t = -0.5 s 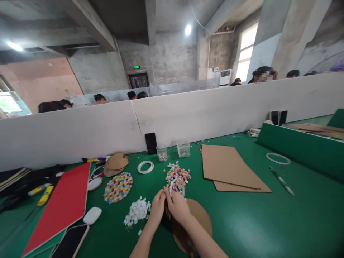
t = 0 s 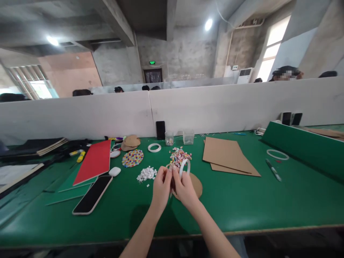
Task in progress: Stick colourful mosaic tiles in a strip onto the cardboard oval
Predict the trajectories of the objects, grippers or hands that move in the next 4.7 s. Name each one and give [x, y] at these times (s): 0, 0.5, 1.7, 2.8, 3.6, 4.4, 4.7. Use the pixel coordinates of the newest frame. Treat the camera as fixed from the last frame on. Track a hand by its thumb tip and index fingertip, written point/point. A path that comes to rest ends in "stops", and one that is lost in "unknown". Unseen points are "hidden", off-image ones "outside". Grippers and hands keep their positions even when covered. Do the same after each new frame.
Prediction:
white double-sided tape roll: [185, 170] [233, 227] [239, 238] [237, 237] [206, 197] [192, 167] [185, 163]
left hand: [172, 169]/[169, 177] [206, 223]/[195, 225] [220, 246]/[207, 234] [211, 239]/[221, 228] [186, 196]/[190, 201] [180, 166]/[182, 171] [180, 162]/[178, 163]
right hand: [172, 168]/[168, 179] [213, 227]/[198, 234] [220, 242]/[204, 229] [220, 236]/[204, 228] [189, 194]/[181, 202] [179, 165]/[177, 168] [174, 161]/[174, 157]

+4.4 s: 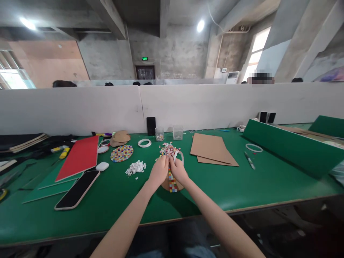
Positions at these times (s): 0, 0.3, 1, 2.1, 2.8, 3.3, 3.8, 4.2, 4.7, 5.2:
white double-sided tape roll: [178, 159] [173, 156] [171, 159] [173, 159] [173, 161] stops
left hand: [167, 158]/[169, 163] [168, 156]/[167, 157] [162, 159]/[164, 165] [165, 157]/[166, 163] [164, 161]/[166, 164] [164, 160]/[166, 163] [165, 160]/[166, 163] [164, 161]/[165, 164] [164, 161]/[165, 165] [163, 164]/[163, 166]
right hand: [167, 157]/[165, 161] [162, 154]/[162, 151] [163, 157]/[159, 166] [166, 157]/[162, 166] stops

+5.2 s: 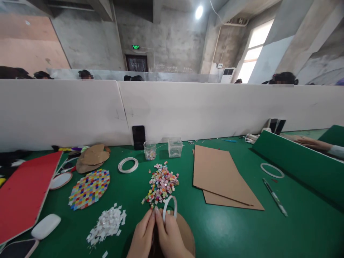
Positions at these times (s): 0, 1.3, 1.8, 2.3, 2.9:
right hand: [157, 212]/[151, 224] [157, 216]/[151, 217] [158, 217]/[153, 216] unknown

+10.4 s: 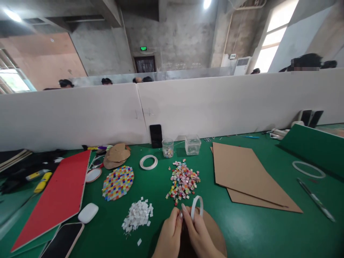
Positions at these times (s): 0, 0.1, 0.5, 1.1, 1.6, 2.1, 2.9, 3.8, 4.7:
left hand: [181, 213]/[186, 218] [180, 213]/[186, 218] [180, 216]/[185, 220] [180, 218]/[185, 219] [180, 216]/[186, 219] [180, 217]/[184, 218] [180, 216]/[185, 220] [181, 218]/[187, 229] [184, 220]/[190, 225]
right hand: [184, 212]/[179, 217] [185, 216]/[178, 215] [184, 219]/[179, 213] [185, 221]/[182, 215] [185, 216]/[182, 211] [181, 213]/[179, 213] [183, 210]/[181, 212] [185, 212]/[182, 219] [189, 208]/[184, 214]

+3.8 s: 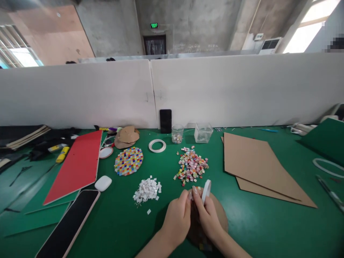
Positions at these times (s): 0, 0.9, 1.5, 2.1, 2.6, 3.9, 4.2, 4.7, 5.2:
left hand: [188, 196]/[193, 206] [191, 198]/[196, 203] [194, 199]/[198, 204] [194, 200]/[200, 198] [193, 201]/[198, 198] [193, 200]/[198, 202] stops

